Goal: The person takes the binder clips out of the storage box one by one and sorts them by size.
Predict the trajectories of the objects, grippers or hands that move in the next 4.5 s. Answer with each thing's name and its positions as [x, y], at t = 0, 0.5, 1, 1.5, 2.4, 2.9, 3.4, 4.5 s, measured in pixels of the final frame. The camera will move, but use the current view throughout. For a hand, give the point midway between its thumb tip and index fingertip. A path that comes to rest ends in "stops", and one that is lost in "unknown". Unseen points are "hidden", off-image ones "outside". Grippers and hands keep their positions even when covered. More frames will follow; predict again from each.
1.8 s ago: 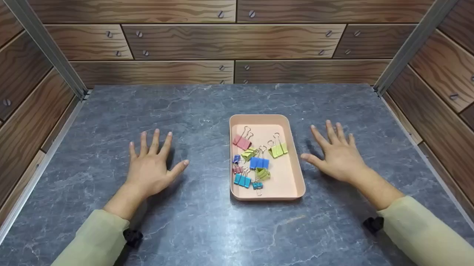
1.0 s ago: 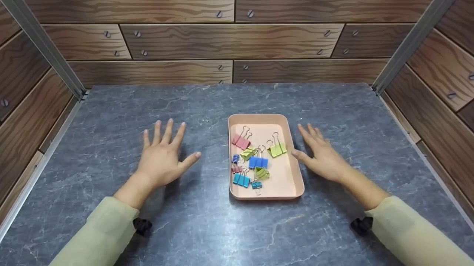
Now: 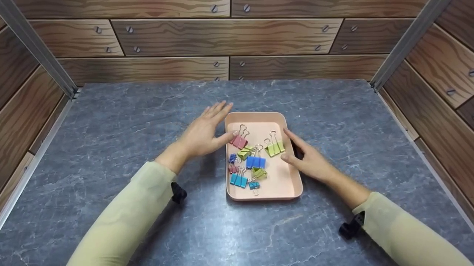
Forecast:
large pink binder clip: [239, 140] [239, 140] [239, 140] [239, 140] [238, 139] [234, 130] [220, 128] [194, 136]
left hand: [242, 122] [251, 123] [253, 125] [252, 130] [251, 128] [246, 120] [230, 117] [204, 125]

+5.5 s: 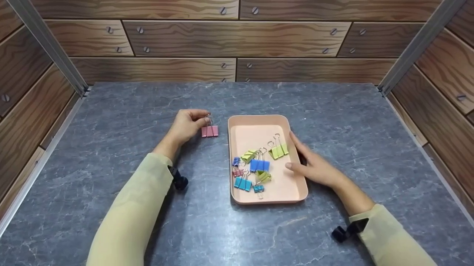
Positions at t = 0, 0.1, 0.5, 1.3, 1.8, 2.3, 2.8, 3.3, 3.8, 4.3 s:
large blue binder clip: [260, 165] [260, 165] [260, 165] [260, 165] [260, 165] [260, 165] [260, 165] [264, 160] [265, 144] [245, 130]
left hand: [217, 121] [218, 121] [216, 117] [251, 121] [267, 140] [272, 152] [272, 154] [276, 149] [274, 133] [253, 119]

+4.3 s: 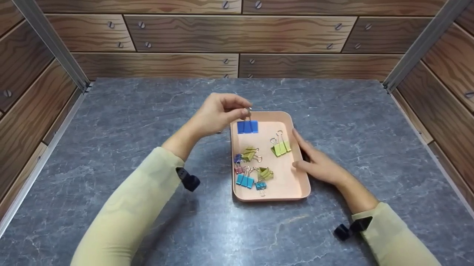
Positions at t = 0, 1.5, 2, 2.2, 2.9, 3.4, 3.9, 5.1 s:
large blue binder clip: [247, 126] [192, 113] [190, 118] [190, 121] [192, 124] [192, 127] stops
left hand: [256, 115] [200, 103] [199, 109] [199, 111] [201, 115] [201, 117] [200, 116] [242, 109]

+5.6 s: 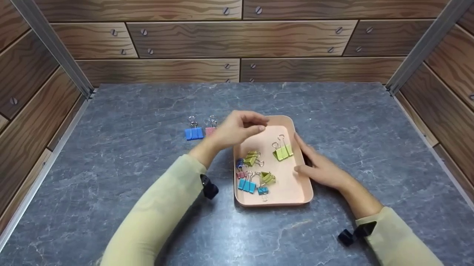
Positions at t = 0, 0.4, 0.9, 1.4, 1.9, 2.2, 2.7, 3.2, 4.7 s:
large yellow-green binder clip: [283, 152] [283, 152] [283, 152] [284, 152] [283, 153] [281, 150] [259, 134] [216, 122] [170, 128]
left hand: [273, 129] [280, 136] [284, 141] [288, 146] [288, 146] [287, 142] [268, 127] [225, 114] [177, 120]

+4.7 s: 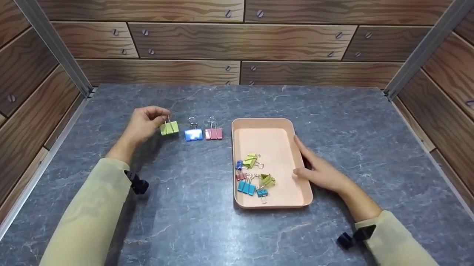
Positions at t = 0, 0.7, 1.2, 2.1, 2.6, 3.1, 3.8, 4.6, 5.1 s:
left hand: [177, 121] [180, 126] [181, 128] [181, 125] [179, 113] [205, 116] [244, 128] [264, 146] [267, 157]

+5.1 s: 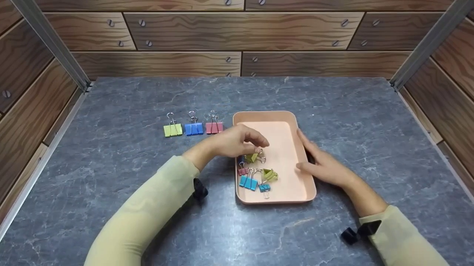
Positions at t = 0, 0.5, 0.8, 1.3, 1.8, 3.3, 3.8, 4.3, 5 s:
medium yellow-green binder clip: [253, 157] [253, 157] [252, 158] [254, 158] [257, 153] [217, 130] [214, 138] [214, 143] [215, 144]
left hand: [269, 151] [267, 155] [268, 155] [270, 155] [272, 148] [230, 123] [227, 131] [226, 135] [227, 137]

